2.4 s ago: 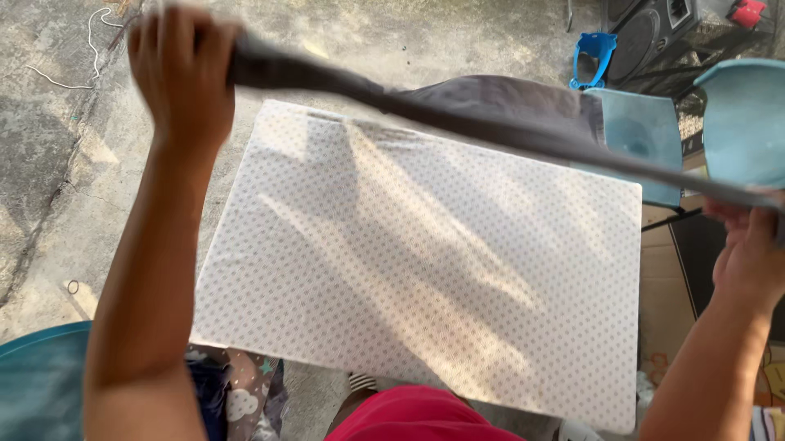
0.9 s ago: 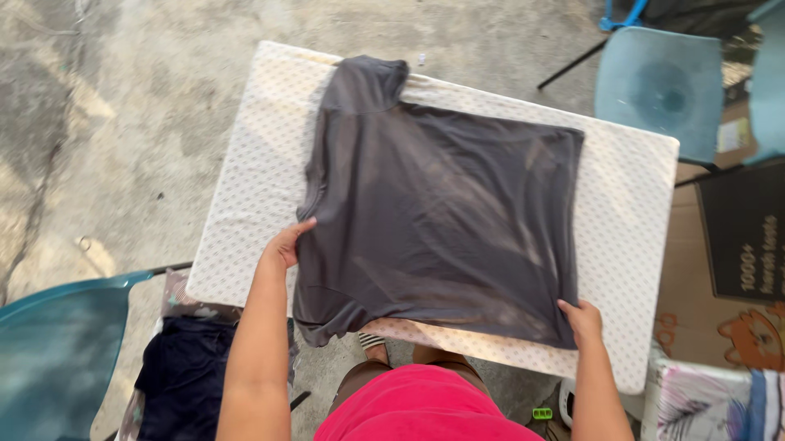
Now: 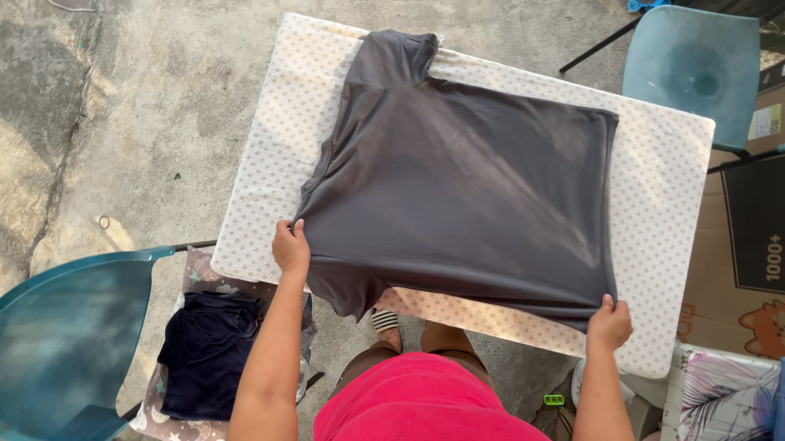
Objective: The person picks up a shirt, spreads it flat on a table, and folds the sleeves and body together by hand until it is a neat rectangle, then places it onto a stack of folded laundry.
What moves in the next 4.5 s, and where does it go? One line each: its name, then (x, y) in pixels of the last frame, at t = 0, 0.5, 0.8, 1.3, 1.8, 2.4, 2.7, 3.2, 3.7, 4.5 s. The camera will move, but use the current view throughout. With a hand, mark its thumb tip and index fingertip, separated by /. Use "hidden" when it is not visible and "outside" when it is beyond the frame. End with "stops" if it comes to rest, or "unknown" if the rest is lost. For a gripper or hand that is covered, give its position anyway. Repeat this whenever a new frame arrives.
left hand: (300, 220)/(293, 226) (301, 218)/(289, 193) (338, 140)/(320, 131) (332, 121)/(326, 124) (342, 104)/(328, 101) (407, 76)/(413, 74) (422, 81)/(423, 79) (461, 168)/(452, 135) (429, 183)/(420, 151) (405, 218)/(400, 186)
right hand: (610, 289)/(608, 306) (601, 313)/(623, 304) (610, 188)/(616, 177) (597, 137)/(608, 129) (604, 134)/(613, 138) (613, 126)/(619, 133) (613, 128)/(619, 135) (489, 172)/(495, 147) (483, 189)/(495, 167) (505, 243)/(522, 218)

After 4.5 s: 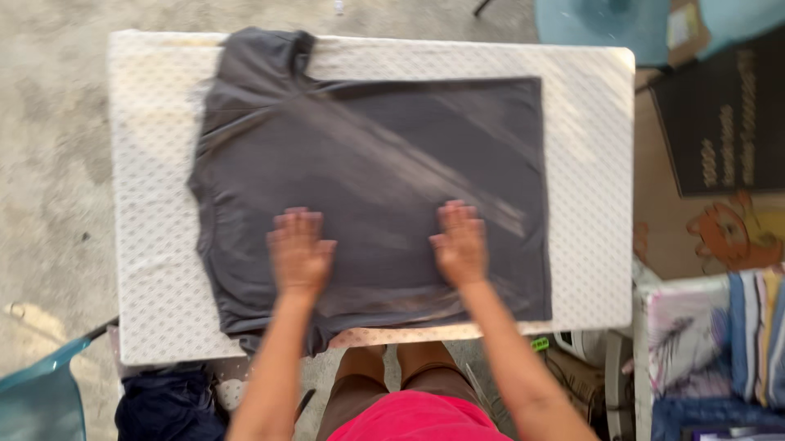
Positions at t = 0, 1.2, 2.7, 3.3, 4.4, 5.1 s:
dark gray t-shirt: (368, 198) (382, 202) (387, 206) (390, 209) (382, 212) (393, 208)
left hand: (328, 245)/(311, 216) (386, 327)/(396, 318) (432, 334)/(452, 313) (364, 219)/(351, 187) (398, 160)/(381, 127) (214, 137)/(205, 138)
right hand: (439, 242)/(449, 213) (534, 298)/(538, 290) (495, 298)/(525, 281) (514, 257)/(534, 234) (424, 156)/(430, 124) (314, 188)/(299, 161)

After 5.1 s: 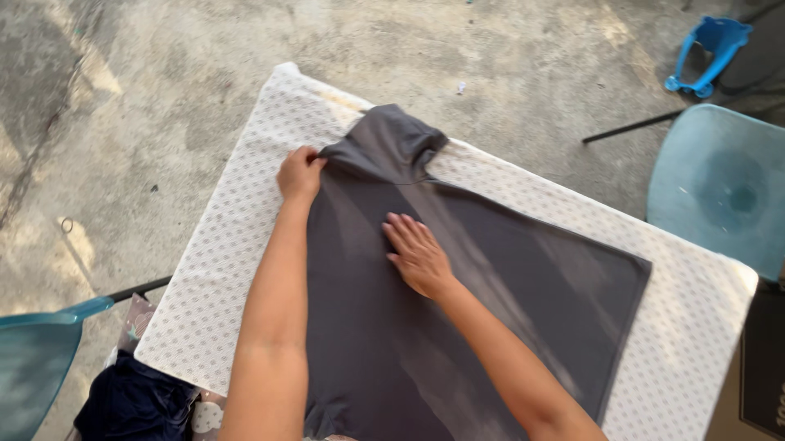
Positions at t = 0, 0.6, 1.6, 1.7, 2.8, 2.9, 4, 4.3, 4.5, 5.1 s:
dark gray t-shirt: (456, 306) (439, 297) (435, 307) (436, 304) (441, 300) (440, 299) (448, 273) (458, 268) (450, 269) (457, 253)
left hand: (323, 161)/(316, 158) (267, 281)/(249, 284) (261, 327)/(254, 321) (258, 324)/(251, 311) (366, 401)/(374, 379) (371, 416)/(385, 399) (300, 236)/(311, 224) (320, 201)/(335, 189) (272, 238)/(267, 235) (275, 264)/(268, 270)
right hand: (393, 253)/(391, 222) (304, 226)/(303, 192) (271, 352)/(261, 321) (301, 348)/(286, 326) outside/(501, 422) outside/(485, 426) (613, 369)/(617, 360) (605, 339)/(606, 334) (596, 365)/(593, 370) (594, 397)/(599, 400)

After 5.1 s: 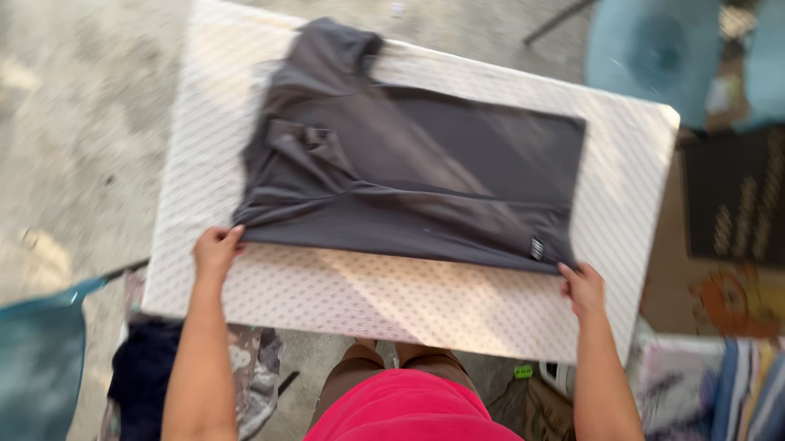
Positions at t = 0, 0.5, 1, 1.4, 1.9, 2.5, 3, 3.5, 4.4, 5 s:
left hand: (239, 228)/(234, 236) (228, 228)/(217, 231) (417, 284)/(426, 250) (386, 213)/(386, 204) (399, 216)/(404, 202) (476, 253)/(479, 214) (483, 267)/(484, 230) (308, 234)/(283, 207) (327, 216)/(304, 184) (283, 168)/(313, 185)
right hand: (557, 261)/(562, 263) (550, 261)/(556, 258) (552, 216)/(557, 207) (525, 218)/(529, 209) (467, 232)/(486, 206) (513, 231)/(533, 207) (509, 239)/(526, 216) (519, 234)/(533, 209) (361, 158)/(365, 150) (324, 198)/(318, 194)

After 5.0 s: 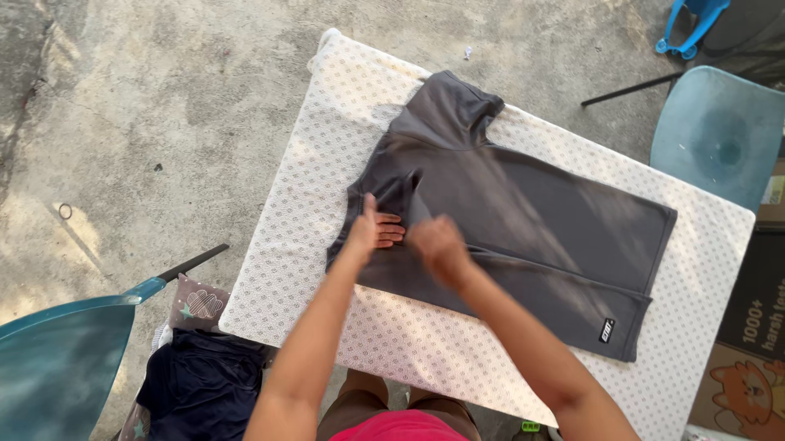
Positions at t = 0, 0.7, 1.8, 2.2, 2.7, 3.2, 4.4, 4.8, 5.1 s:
dark gray t-shirt: (503, 227) (503, 232) (496, 232) (496, 232) (501, 228) (501, 228) (504, 231) (514, 240) (511, 242)
left hand: (376, 199)/(397, 219) (389, 206)/(390, 208) (410, 229)/(416, 206) (414, 236)/(401, 199) (459, 239)/(459, 232) (447, 257)/(448, 234) (411, 277)/(405, 241) (374, 279)/(353, 244) (372, 207)/(356, 184)
right hand: (419, 241)/(415, 237) (462, 234)/(458, 251) (425, 239)/(423, 218) (426, 255)/(445, 226) (463, 271)/(460, 250) (444, 273)/(456, 246) (421, 281)/(435, 250) (462, 299)/(485, 274) (474, 209)/(477, 188)

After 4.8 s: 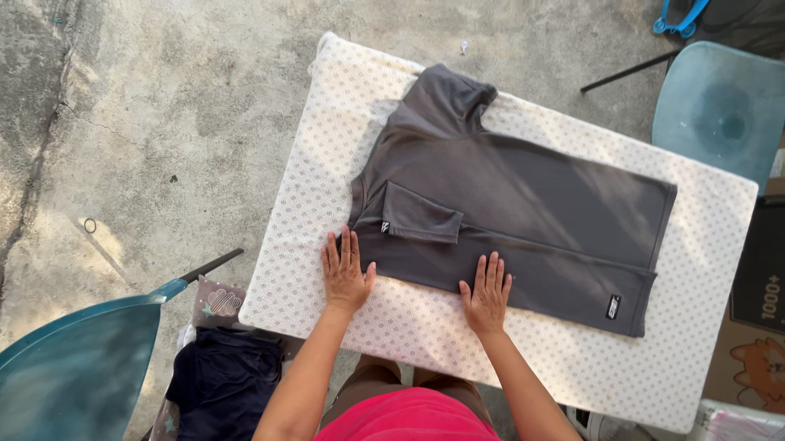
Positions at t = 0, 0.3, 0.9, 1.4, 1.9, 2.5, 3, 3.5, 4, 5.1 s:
dark gray t-shirt: (505, 218) (502, 220) (492, 216) (493, 242) (483, 247) (485, 254) (486, 246) (480, 245) (483, 246) (475, 250)
left hand: (373, 265)/(350, 232) (366, 195)/(349, 174) (369, 182)/(359, 171) (354, 176)/(360, 175) (362, 171)/(358, 172) (364, 175)/(359, 170) (387, 194)/(379, 165) (460, 258)/(457, 216) (431, 250)/(459, 215) (516, 240)/(519, 220)
right hand: (460, 280)/(480, 254) (465, 191)/(465, 170) (454, 107)/(458, 101) (458, 254)/(450, 248) (380, 302)/(378, 279) (358, 271)/(364, 269) (374, 301)/(368, 294) (597, 228)/(594, 219) (633, 240)/(629, 231) (629, 252)/(635, 262)

